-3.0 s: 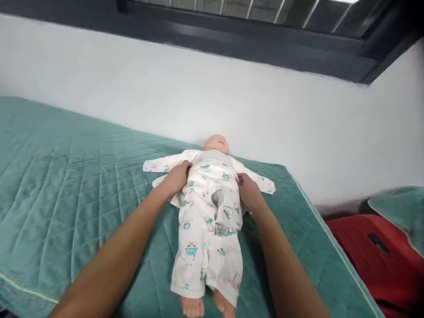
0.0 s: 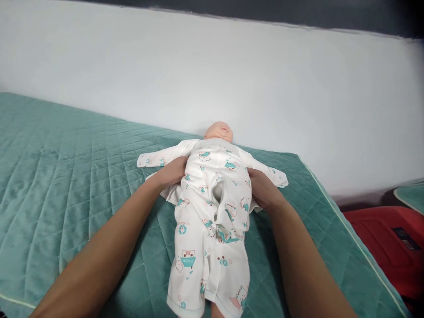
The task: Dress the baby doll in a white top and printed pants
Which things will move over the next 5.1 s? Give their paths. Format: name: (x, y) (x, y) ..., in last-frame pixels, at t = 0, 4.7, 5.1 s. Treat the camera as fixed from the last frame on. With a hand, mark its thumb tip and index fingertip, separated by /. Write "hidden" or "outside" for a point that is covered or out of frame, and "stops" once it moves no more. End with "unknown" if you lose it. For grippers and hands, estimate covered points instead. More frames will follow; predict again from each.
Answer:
printed baby pants: (214, 216) (208, 228) (207, 224)

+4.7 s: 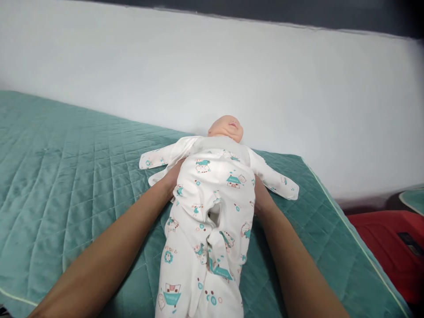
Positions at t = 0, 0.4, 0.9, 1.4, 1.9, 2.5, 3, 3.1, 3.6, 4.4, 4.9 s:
printed baby pants: (209, 230) (208, 226) (208, 223) (211, 218) (209, 220) (207, 220) (209, 209) (209, 210) (208, 208) (209, 207) (200, 218)
right hand: (229, 178)/(226, 174) (230, 177)/(227, 175) (233, 178)/(230, 175) (247, 168)/(245, 164) (244, 159)/(238, 160) (229, 158)/(235, 167) (229, 149)/(232, 156) (230, 151)/(234, 158) (235, 149)/(238, 160) (236, 163)/(232, 152) (211, 288)/(203, 263)

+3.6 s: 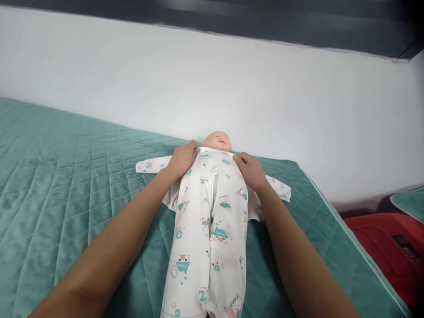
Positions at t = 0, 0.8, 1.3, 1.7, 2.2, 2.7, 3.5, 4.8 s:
printed baby pants: (210, 216) (210, 215) (205, 228) (209, 228) (215, 251) (212, 231) (221, 258) (207, 238)
left hand: (198, 150)/(197, 153) (195, 162)/(200, 157) (165, 280)/(178, 264) (174, 306)/(185, 300) outside outside/(215, 315) outside outside
right hand: (235, 157)/(237, 167) (236, 171)/(231, 159) (219, 303)/(210, 276) (203, 317)/(198, 312) outside outside outside outside

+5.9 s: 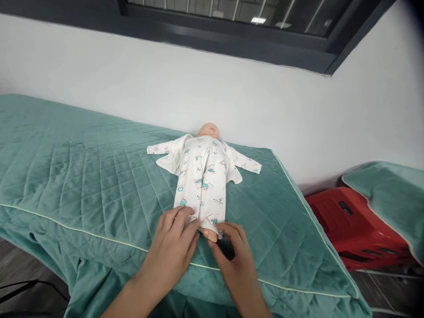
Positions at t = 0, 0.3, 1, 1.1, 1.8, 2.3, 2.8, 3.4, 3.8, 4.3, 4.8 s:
left hand: (194, 232)/(201, 222) (199, 224)/(203, 221) (178, 217)/(184, 208) (172, 197)/(176, 185) (196, 174)/(194, 169) (189, 179)/(189, 179) (188, 189)/(192, 184) (192, 182)/(197, 176) (185, 185)/(193, 184) (169, 166)/(168, 160) (167, 162)/(163, 162)
right hand: (213, 238)/(214, 228) (211, 234)/(215, 235) (229, 237)/(224, 232) (234, 217)/(228, 211) (224, 183)/(216, 182) (231, 189)/(227, 193) (231, 191)/(225, 195) (231, 191)/(225, 193) (235, 189)/(231, 196) (246, 186)/(240, 182) (241, 176)/(246, 180)

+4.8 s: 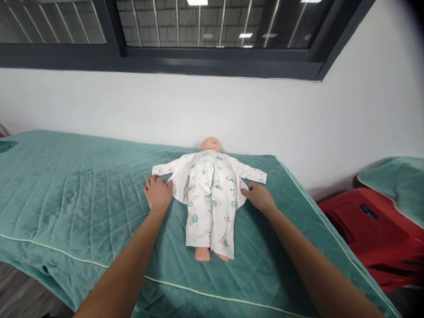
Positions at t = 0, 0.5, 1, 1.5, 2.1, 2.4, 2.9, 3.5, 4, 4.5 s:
white baby top: (181, 175) (182, 174) (183, 174) (183, 175) (201, 172) (207, 164) (206, 178) (203, 181) (208, 180) (209, 181)
left hand: (169, 181)/(166, 181) (168, 181)/(167, 184) (169, 180)/(169, 184) (170, 179)/(172, 182) (200, 172)/(206, 172) (213, 164)/(212, 170) (203, 154)/(205, 153) (203, 146)/(205, 147) (206, 148)/(209, 148) (208, 150)/(209, 153)
right hand: (245, 189)/(250, 192) (264, 177)/(265, 182) (218, 195)/(216, 198) (219, 150)/(217, 152) (222, 153)/(220, 154) (226, 153)/(226, 154) (220, 154)/(218, 151) stops

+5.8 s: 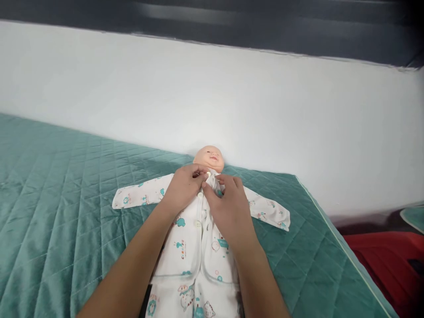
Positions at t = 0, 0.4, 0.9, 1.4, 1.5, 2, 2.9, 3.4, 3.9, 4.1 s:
right hand: (208, 182)/(214, 178) (217, 180)/(216, 182) (216, 178)/(214, 181) (208, 177)/(208, 176) (205, 179)/(208, 176) (204, 185)/(207, 179) (203, 185)/(210, 179) (206, 184)/(208, 184) (208, 185)/(203, 183) (208, 189)/(207, 179)

